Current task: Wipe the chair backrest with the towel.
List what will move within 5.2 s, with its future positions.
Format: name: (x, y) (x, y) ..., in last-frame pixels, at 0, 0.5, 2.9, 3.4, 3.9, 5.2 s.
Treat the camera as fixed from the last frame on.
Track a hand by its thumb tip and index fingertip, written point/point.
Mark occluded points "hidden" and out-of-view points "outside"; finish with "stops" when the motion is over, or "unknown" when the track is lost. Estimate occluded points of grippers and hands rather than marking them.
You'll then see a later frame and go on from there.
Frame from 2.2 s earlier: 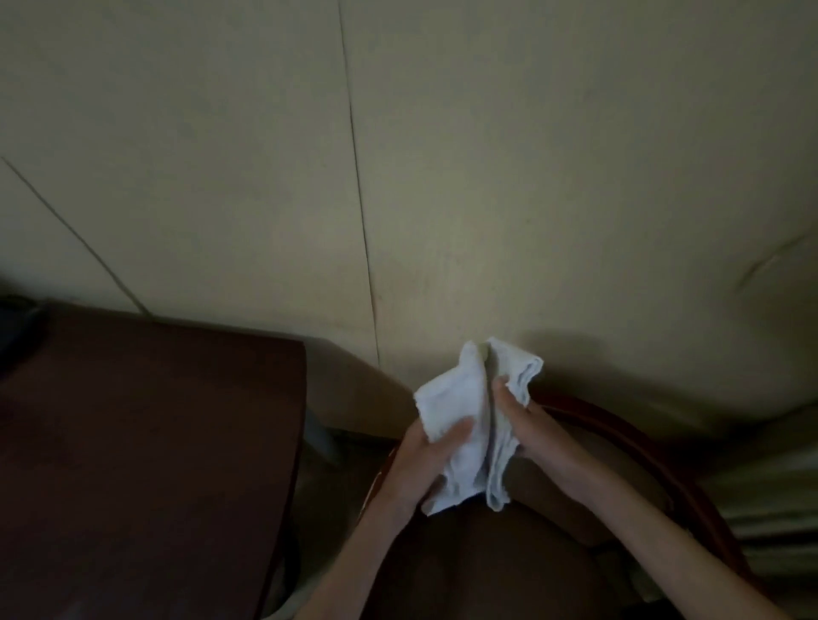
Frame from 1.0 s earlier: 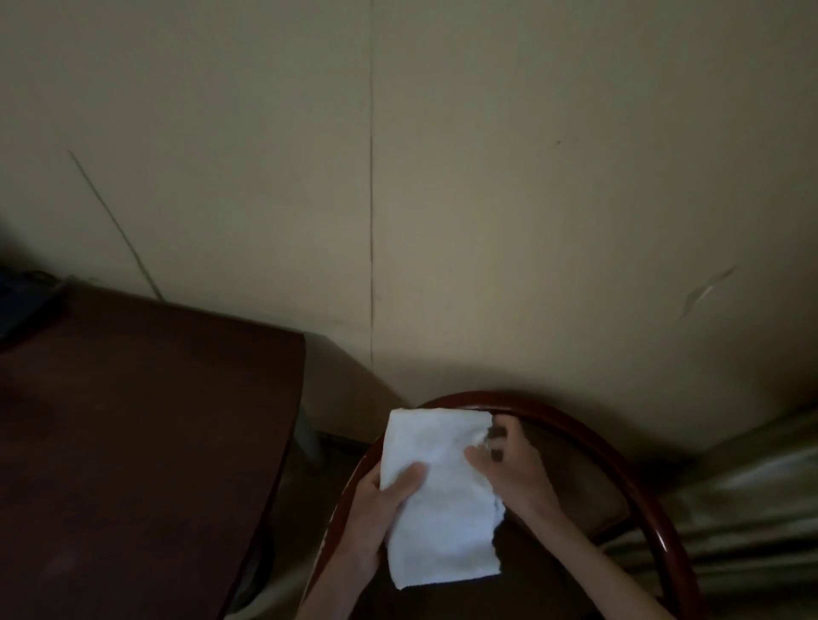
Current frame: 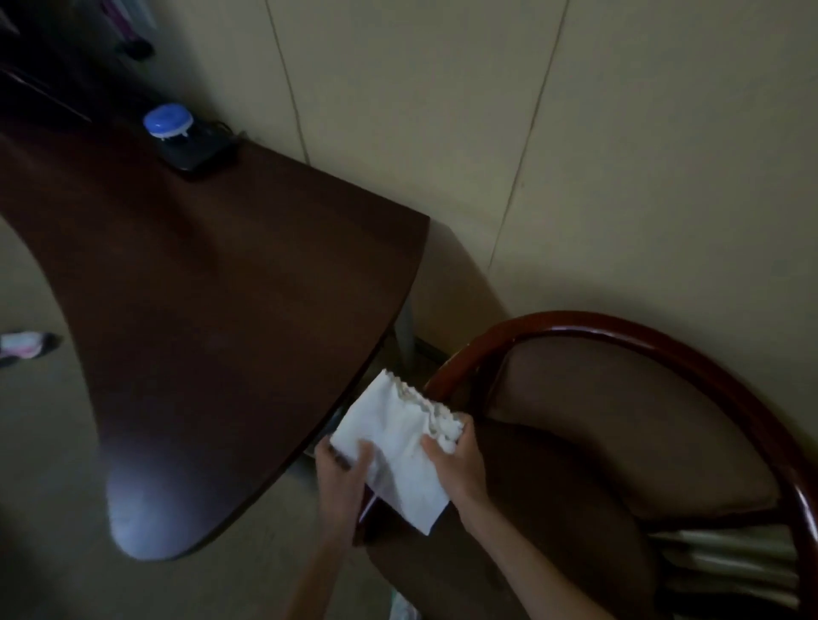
white towel with scalloped edges: (400, 447) (424, 425) hidden (736, 410) (512, 345) (481, 345)
left hand: (369, 449)/(343, 440) (438, 428)/(405, 393) unknown
right hand: (419, 437)/(440, 416) (432, 417)/(445, 414) unknown

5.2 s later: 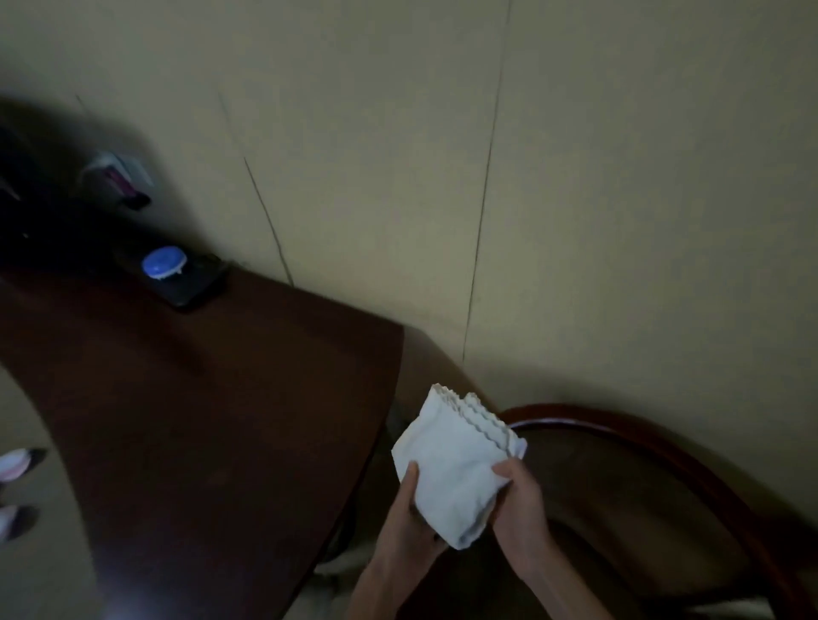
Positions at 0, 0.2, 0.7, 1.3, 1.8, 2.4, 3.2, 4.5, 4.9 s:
white towel with scalloped edges: (456, 464) (485, 433) (658, 566) outside outside outside outside outside outside
left hand: (386, 496)/(400, 492) (456, 424)/(456, 419) (633, 506)/(599, 460) (611, 614)/(595, 590) (491, 547)/(517, 561) outside/(476, 553) outside/(552, 539) (539, 606)/(524, 515) (510, 545)/(486, 516)
right hand: (496, 469)/(482, 445) (537, 433)/(509, 425) (683, 512)/(650, 472) outside outside outside outside outside/(650, 572) outside/(655, 603)

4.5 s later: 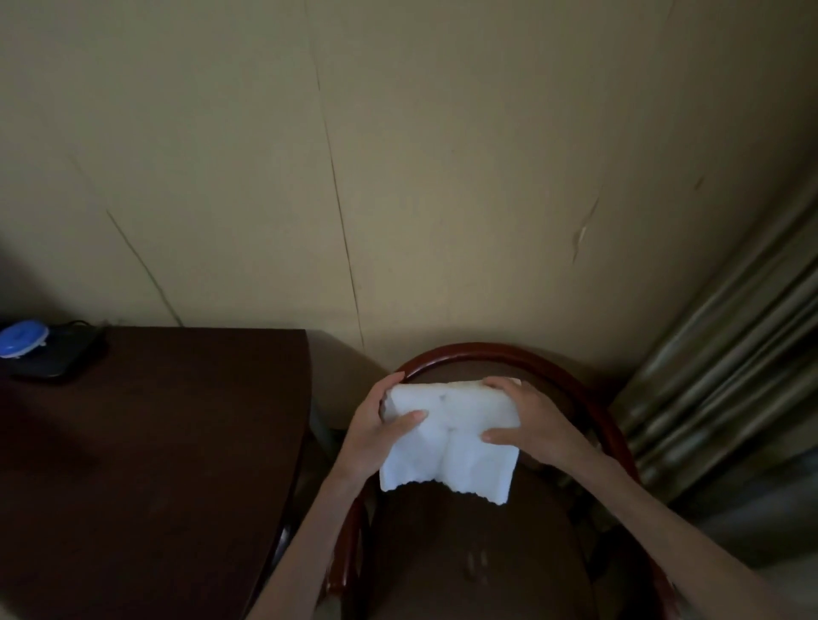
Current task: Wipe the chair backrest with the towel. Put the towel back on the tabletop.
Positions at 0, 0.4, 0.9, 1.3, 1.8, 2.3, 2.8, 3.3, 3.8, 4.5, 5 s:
white towel with scalloped edges: (450, 437) (442, 417) (417, 436) (413, 450) (278, 494) (13, 607) outside outside (109, 355) (119, 356) (120, 356)
left hand: (424, 413)/(406, 375) (401, 390)/(385, 384) (359, 373)/(383, 386) (376, 443)/(363, 424) (226, 499)/(242, 485) outside outside outside (79, 339)/(87, 337) (101, 356)/(113, 341) (112, 362)/(124, 340)
right hand: (478, 434)/(481, 382) (472, 395)/(476, 382) (439, 413)/(448, 384) (432, 411)/(438, 403) (296, 445)/(301, 435) (16, 595)/(71, 519) outside (15, 380)/(44, 376) (127, 346)/(152, 352) (138, 352)/(170, 348) (137, 359)/(166, 352)

